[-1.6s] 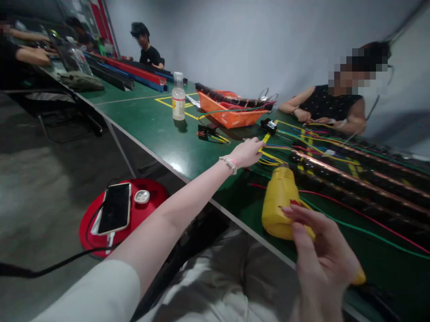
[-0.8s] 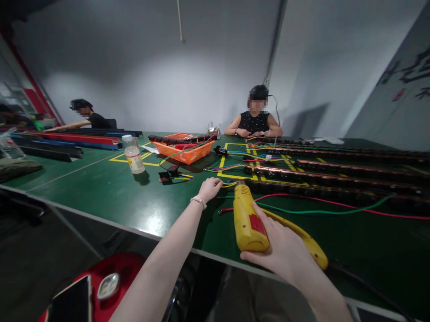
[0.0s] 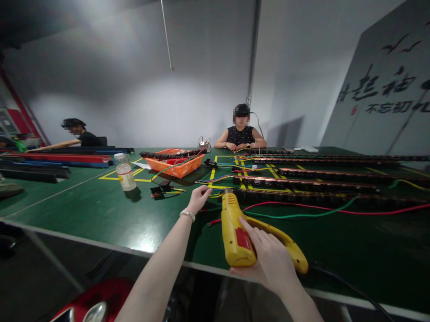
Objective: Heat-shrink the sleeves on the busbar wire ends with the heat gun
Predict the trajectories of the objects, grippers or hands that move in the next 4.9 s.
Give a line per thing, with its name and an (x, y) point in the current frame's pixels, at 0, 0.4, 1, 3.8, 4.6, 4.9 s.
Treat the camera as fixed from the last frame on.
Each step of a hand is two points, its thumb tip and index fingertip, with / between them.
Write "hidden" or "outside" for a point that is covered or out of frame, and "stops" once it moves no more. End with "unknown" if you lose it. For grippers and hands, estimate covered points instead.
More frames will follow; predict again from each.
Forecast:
yellow heat gun: (239, 235) (238, 236) (224, 231) hidden (231, 235) (234, 237)
black busbar with yellow wire ends and long red lead: (316, 199) (315, 201) (313, 201) (301, 199) (304, 202) (305, 200)
right hand: (234, 268)/(241, 217) (233, 271)/(240, 218) (218, 268)/(225, 213) unknown

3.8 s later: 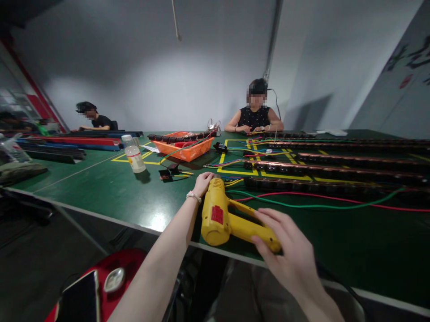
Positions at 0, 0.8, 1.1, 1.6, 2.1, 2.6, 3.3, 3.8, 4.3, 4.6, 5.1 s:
yellow heat gun: hidden (242, 221) (244, 222) (219, 215) (216, 215) (242, 221) (227, 218) (217, 217) (243, 222) (242, 221) (215, 213)
black busbar with yellow wire ends and long red lead: (328, 188) (332, 191) (334, 189) (329, 187) (335, 190) (336, 191) (335, 190) (337, 191) (340, 191) (343, 191) (347, 193)

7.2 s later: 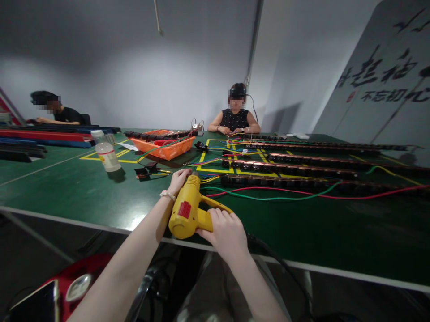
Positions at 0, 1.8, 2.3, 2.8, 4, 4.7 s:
yellow heat gun: (189, 211) hidden hidden (211, 229) (212, 232) (213, 234)
black busbar with yellow wire ends and long red lead: (301, 185) (305, 173) (316, 177) stops
black and copper busbar with blue, red and green wires: (288, 170) (288, 170) (290, 167) (287, 147) (289, 157) (300, 172)
left hand: (189, 166)/(190, 166) (241, 167)/(244, 166) (241, 166)/(236, 164) (248, 137)/(245, 123) (220, 158)/(219, 147) (236, 173)/(230, 161)

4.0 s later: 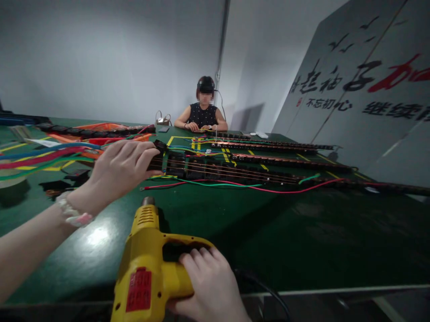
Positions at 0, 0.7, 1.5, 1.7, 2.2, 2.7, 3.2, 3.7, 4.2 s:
yellow heat gun: (148, 268) (146, 273) (162, 269) (181, 259) (187, 246) (159, 250) (109, 279) (152, 263) (187, 244)
black and copper busbar with blue, red and green wires: (232, 173) (244, 192) (255, 191) (254, 192) (257, 208) (253, 205) (261, 207) (258, 207) (254, 206)
left hand: (158, 168)/(159, 152) (182, 186)/(176, 169) (212, 185)/(211, 180) (182, 180)/(181, 180) (133, 202)/(133, 200) (136, 199)/(134, 205) (130, 193)/(130, 200) (128, 193)/(125, 205) (127, 193)/(127, 201)
right hand: (165, 308)/(181, 267) (165, 305)/(181, 268) (180, 294)/(189, 264) (201, 284)/(205, 257) (198, 278)/(202, 239) (139, 310)/(177, 227) outside/(131, 260) outside/(168, 255) (176, 291)/(201, 244)

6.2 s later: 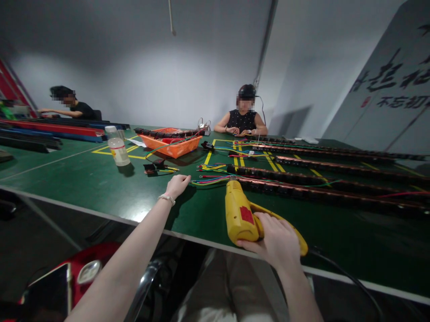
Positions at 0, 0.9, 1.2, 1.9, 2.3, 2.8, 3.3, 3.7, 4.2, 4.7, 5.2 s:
yellow heat gun: (243, 216) (227, 217) (224, 220) (205, 229) (221, 231) (244, 213) (242, 213) (220, 214) (202, 217) (233, 215) (245, 214)
black and copper busbar with blue, red and green wires: (314, 194) (306, 192) (303, 192) (307, 193) (308, 194) (309, 193) (310, 192) (308, 191) (313, 194) stops
left hand: (191, 176)/(188, 185) (191, 179)/(189, 188) (191, 187)/(190, 187) (186, 190)/(189, 193) (189, 189)/(190, 191) (189, 183)/(189, 186) (193, 176)/(192, 183) stops
right hand: (237, 241)/(253, 219) (219, 242)/(239, 222) (217, 247)/(237, 221) (198, 272)/(219, 228) (220, 269)/(232, 227) (246, 232)/(251, 208) (268, 219)/(269, 225) (245, 218)/(248, 228) (230, 218)/(229, 225) (267, 221)/(260, 220) (277, 225)/(272, 225)

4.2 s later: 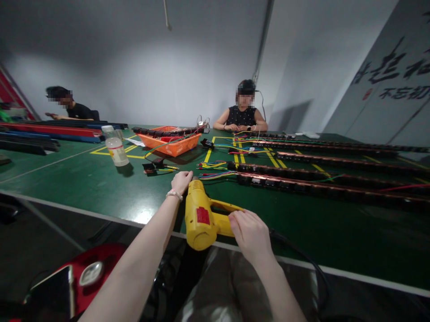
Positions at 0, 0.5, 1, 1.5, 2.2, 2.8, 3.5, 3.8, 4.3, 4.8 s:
yellow heat gun: (203, 216) (235, 213) (247, 212) (220, 216) (197, 216) (221, 215) (244, 210) (231, 211) (202, 218) (202, 219)
right hand: (232, 216)/(231, 224) (270, 219)/(263, 218) (280, 222)/(275, 222) (253, 220)/(248, 223) (219, 212)/(218, 220) (243, 212)/(239, 216) (266, 213)/(265, 216) (248, 216)/(251, 222) (219, 220)/(223, 225) (220, 218)/(223, 224)

